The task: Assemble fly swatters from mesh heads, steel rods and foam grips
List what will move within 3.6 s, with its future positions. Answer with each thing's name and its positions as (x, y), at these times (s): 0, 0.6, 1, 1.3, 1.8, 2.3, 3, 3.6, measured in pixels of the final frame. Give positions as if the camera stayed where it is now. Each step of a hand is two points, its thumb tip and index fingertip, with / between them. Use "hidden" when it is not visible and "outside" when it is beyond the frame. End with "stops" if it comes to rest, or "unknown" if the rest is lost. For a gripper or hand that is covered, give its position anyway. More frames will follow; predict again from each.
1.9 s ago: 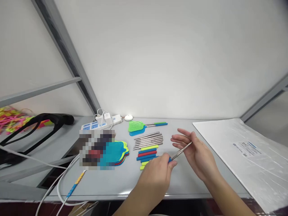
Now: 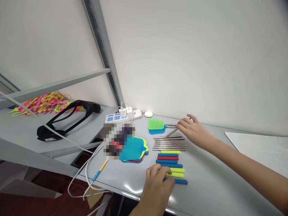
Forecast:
steel rod: (172, 132) (165, 132) (166, 137) stops
green mesh swatter head: (156, 124) (156, 124) (156, 124) (157, 124) (153, 164) (130, 174) (134, 149) (137, 147)
steel rod with green grip: (171, 125) (171, 125) (178, 129) (185, 134) (205, 148) (180, 162) (164, 140) (164, 137)
left hand: (170, 179)/(173, 185) (176, 173)/(173, 173) (178, 176)/(173, 177) (176, 175)/(173, 177) (140, 156)/(138, 159) (125, 155)/(129, 150) (140, 165)/(139, 150) (140, 163)/(140, 152)
right hand: (185, 126)/(178, 130) (164, 143)/(164, 144) (167, 124)/(166, 124) (167, 123)/(167, 125) (179, 158)/(175, 164) (154, 180)/(141, 169) (145, 158)/(138, 147) (160, 134)/(157, 135)

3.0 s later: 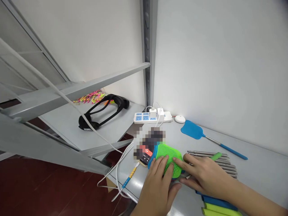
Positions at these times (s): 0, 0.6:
right hand: (183, 177)/(174, 160) (211, 154)/(203, 153)

